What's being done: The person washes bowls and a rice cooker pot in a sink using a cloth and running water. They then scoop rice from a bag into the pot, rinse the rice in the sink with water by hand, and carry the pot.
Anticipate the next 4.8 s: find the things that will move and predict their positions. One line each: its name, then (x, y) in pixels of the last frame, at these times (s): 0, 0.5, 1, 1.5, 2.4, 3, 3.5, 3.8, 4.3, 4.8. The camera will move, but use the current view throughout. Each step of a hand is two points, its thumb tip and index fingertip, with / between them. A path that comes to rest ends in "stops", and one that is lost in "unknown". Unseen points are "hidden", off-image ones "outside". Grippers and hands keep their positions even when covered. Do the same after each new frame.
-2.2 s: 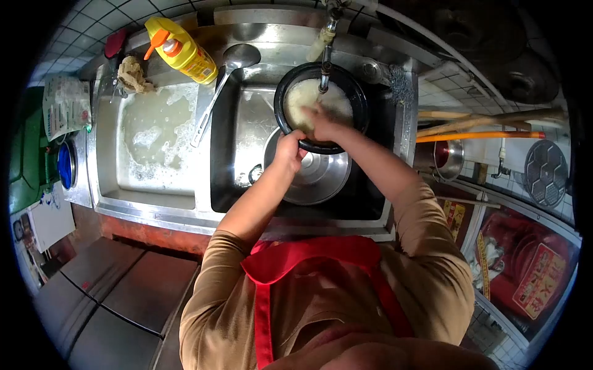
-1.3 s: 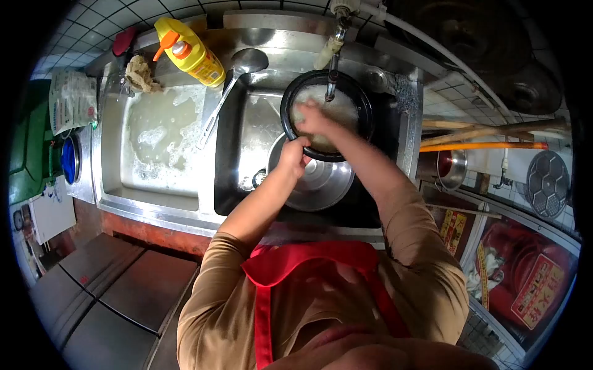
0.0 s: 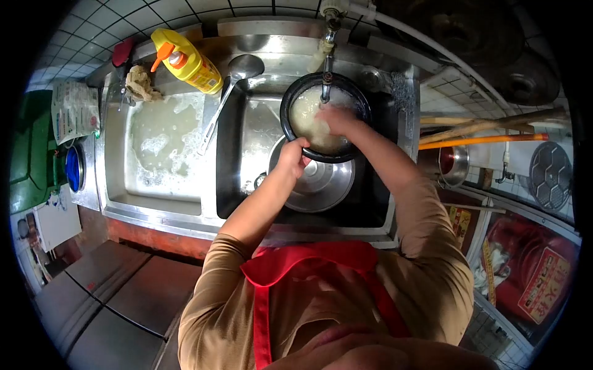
black rice cooker pot: (326, 117) (326, 117) (326, 118) (326, 117) (327, 118) (326, 119) (320, 139) (298, 166) (273, 184) (265, 195)
left hand: (306, 142)/(305, 140) (305, 140)/(303, 141) (307, 143)/(305, 140) (305, 140)/(302, 140) (306, 143)/(304, 140) (307, 142)/(306, 142) (295, 164)/(293, 161) (272, 192)/(270, 185) (243, 209)/(243, 200) (234, 221)/(236, 210)
right hand: (330, 130)/(315, 117) (329, 128)/(314, 118) (307, 137)/(312, 121) (319, 126)/(314, 114) (325, 85)/(333, 75) (317, 79)/(330, 84) (314, 167)/(309, 152) (315, 168)/(306, 157) (326, 155)/(317, 152) (315, 157)/(306, 157)

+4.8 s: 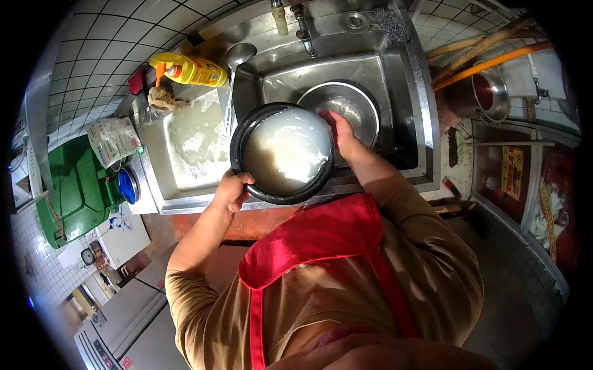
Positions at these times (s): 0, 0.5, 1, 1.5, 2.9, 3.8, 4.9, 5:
black rice cooker pot: (283, 154) (274, 159) (265, 165) (254, 170) (256, 169) (304, 84) (314, 72) (316, 72)
left hand: (251, 179)/(253, 170) (241, 184)/(243, 174) (230, 190)/(233, 178) (216, 199)/(221, 183) (216, 193)/(222, 177) (290, 111)/(287, 108) (305, 102)/(299, 96) (308, 103)/(301, 97)
right hand: (329, 110)/(320, 112) (323, 116)/(313, 119) (320, 120)/(311, 123) (314, 125)/(311, 128) (299, 125)/(291, 134) (288, 37)/(306, 35) (335, 71)/(332, 60) (329, 88)/(328, 73)

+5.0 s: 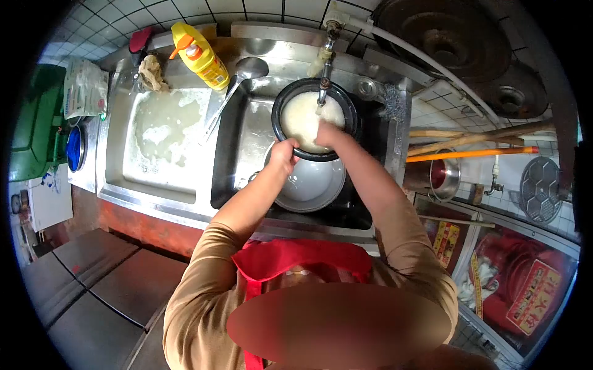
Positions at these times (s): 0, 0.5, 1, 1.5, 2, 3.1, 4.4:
right hand: (317, 138)/(321, 123) (310, 133)/(296, 124) (307, 148)/(299, 137) (310, 149)/(302, 145) (301, 142)/(290, 127) (321, 91)/(330, 81) (344, 124)/(347, 114)

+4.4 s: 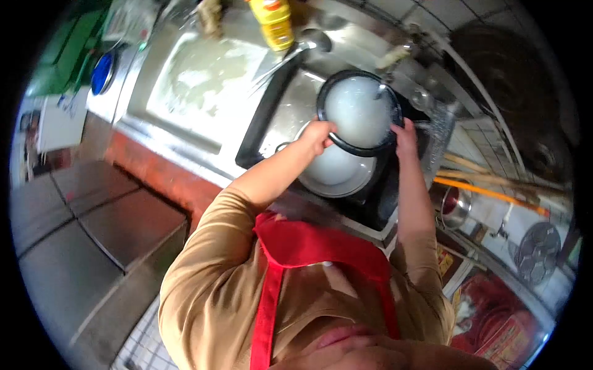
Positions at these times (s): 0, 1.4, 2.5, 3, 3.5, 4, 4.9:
black rice cooker pot: (359, 113) (225, 169) (219, 171) (218, 171) (218, 170) (219, 173) (147, 179)
left hand: (335, 130)/(331, 119) (204, 194)/(202, 186) (202, 192)/(204, 178) (202, 194)/(203, 175) (203, 193)/(205, 171) (202, 195)/(203, 175) (127, 207)/(128, 206)
right hand: (392, 123)/(397, 115) (238, 169)/(223, 151) (227, 186)/(210, 172) (246, 173)/(247, 159) (224, 182)/(219, 164) (346, 145)/(351, 137) (178, 141)/(184, 145)

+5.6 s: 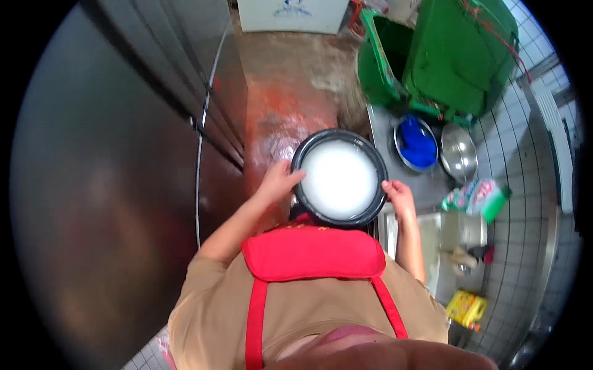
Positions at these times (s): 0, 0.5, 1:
black rice cooker pot: (339, 178) (291, 57) (301, 0)
left hand: (303, 173)/(298, 172) (262, 53)/(259, 57) outside
right hand: (384, 182)/(383, 188) (325, 55)/(326, 61) (325, 3)/(326, 7)

